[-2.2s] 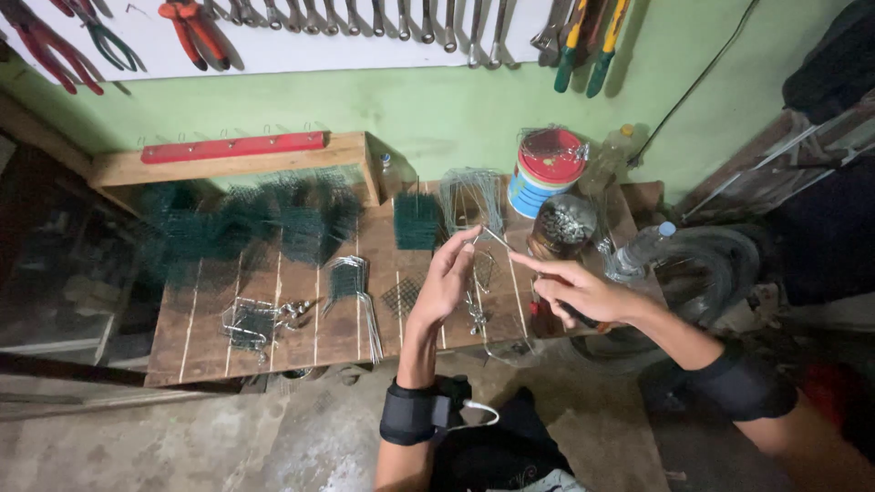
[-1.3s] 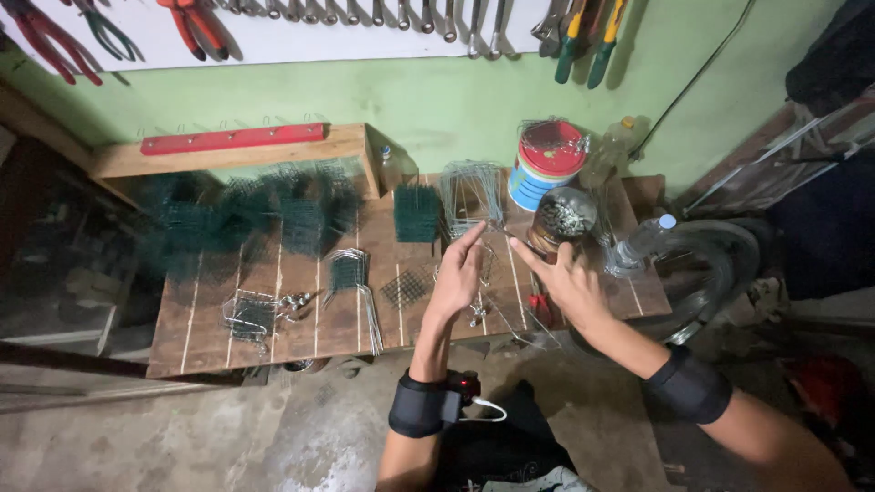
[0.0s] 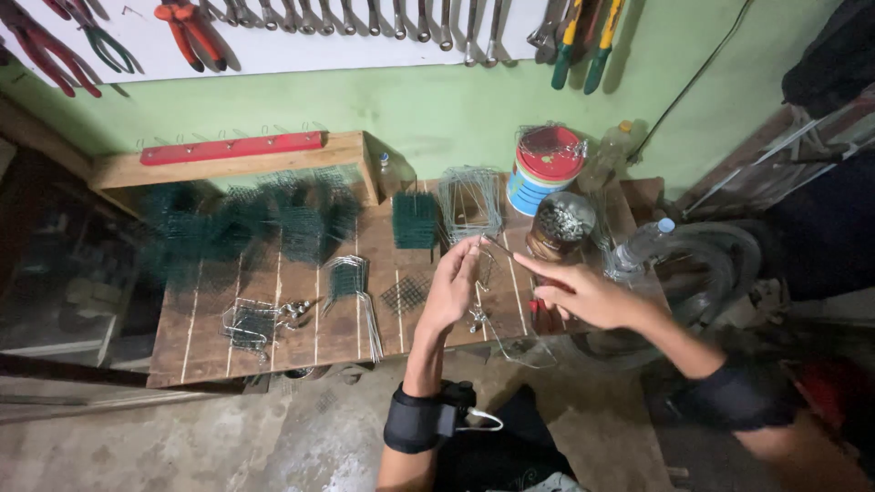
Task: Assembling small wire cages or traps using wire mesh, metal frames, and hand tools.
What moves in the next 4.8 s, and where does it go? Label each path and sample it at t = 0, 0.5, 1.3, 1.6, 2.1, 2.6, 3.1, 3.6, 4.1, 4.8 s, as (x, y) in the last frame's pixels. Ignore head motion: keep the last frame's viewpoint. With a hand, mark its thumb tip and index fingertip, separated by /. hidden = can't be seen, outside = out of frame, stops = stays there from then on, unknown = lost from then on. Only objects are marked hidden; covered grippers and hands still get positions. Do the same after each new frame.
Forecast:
screwdriver with orange and black handle: (536, 272) (531, 259) (534, 264) (534, 260) (535, 272) (536, 274) (534, 258) (541, 258) (544, 251) (553, 258)
bent wire frame with spring coil: (503, 312) (504, 306) (509, 305) (509, 303) (510, 305) (506, 305) (512, 298) (501, 294) (514, 289) (514, 288)
left hand: (476, 251)/(489, 243) (472, 248)/(487, 248) (470, 251)/(484, 253) (468, 248)/(484, 251) (472, 251)/(486, 255) (466, 252)/(485, 260) (463, 251)/(482, 250) (465, 246)/(482, 237) stops
right hand: (539, 294)/(514, 253) (540, 278)/(516, 245) (541, 280)/(517, 250) (560, 273)/(517, 252) (539, 289)/(515, 252) (541, 297)/(517, 259) (549, 270)/(513, 249) (541, 277)/(520, 238) (557, 265)/(536, 237) (556, 276)/(532, 242)

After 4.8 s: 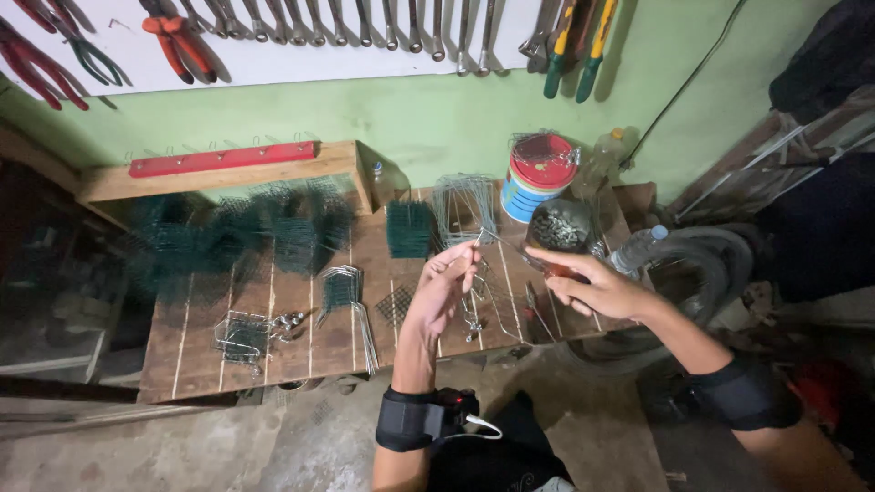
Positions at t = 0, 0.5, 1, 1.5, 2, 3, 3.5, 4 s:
right hand: (553, 285)/(528, 251) (563, 274)/(529, 250) (550, 273)/(532, 245) (554, 283)/(529, 252) (564, 276)/(525, 255) (566, 268)/(530, 251) (559, 291)/(534, 260) (567, 276)/(530, 256)

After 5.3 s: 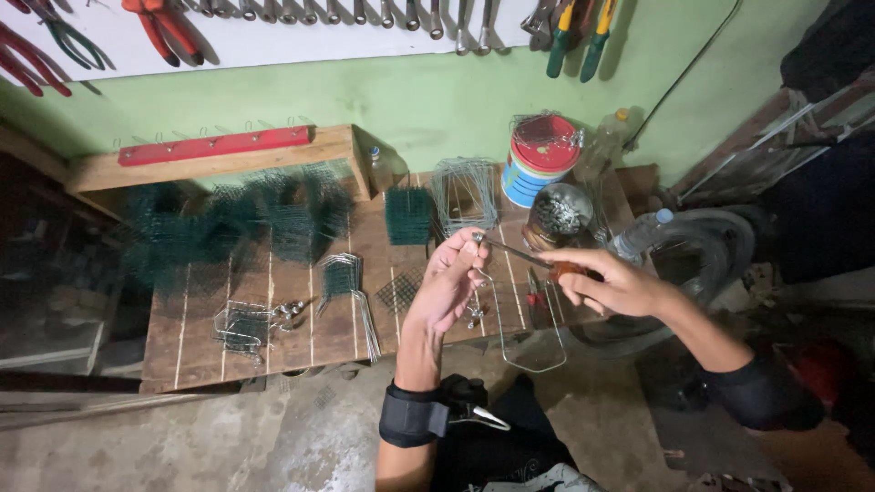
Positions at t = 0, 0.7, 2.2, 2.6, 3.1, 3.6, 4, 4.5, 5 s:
screwdriver with orange and black handle: (547, 264) (536, 247) (557, 299) (554, 292) (553, 293) (553, 293) (553, 293) (553, 293) hidden
bent wire frame with spring coil: (517, 309) (517, 298) (501, 244) (513, 243) (526, 223) (507, 229) (496, 243) (544, 243) (545, 245)
red-handled needle-nose pliers: (536, 297) (536, 297) (536, 297) (536, 297) (539, 296) (527, 293) (544, 267) (649, 218) (601, 258)
left hand: (475, 245)/(484, 237) (470, 240)/(479, 228) (505, 242)/(504, 242) (519, 241)/(514, 242) (513, 238)/(505, 225) (480, 240)/(480, 220) (482, 241)/(472, 219) (519, 233)/(509, 219) (530, 236)/(524, 223)
right hand: (565, 283)/(539, 255) (550, 263)/(536, 235) (553, 309)/(555, 293) (551, 308)/(555, 288) (526, 307)/(533, 285) (516, 318)/(515, 293) (533, 271)/(545, 262) (603, 220)/(605, 195) (550, 253)/(555, 229)

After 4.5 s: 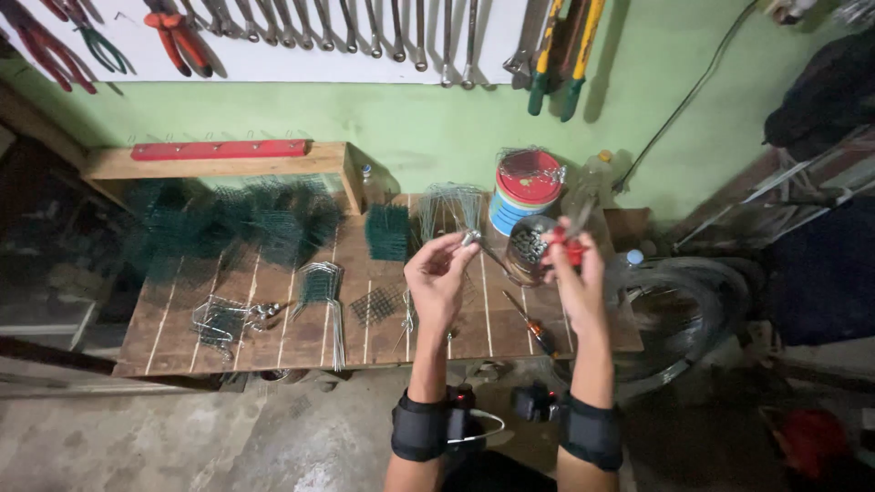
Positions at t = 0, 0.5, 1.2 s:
red-handled needle-nose pliers: (569, 238) (517, 270) (520, 273)
left hand: (472, 248)/(464, 234) (482, 253)/(478, 240) (485, 255)/(483, 241)
right hand: (556, 244)/(561, 221) (503, 272)/(510, 249) (496, 270)/(502, 265)

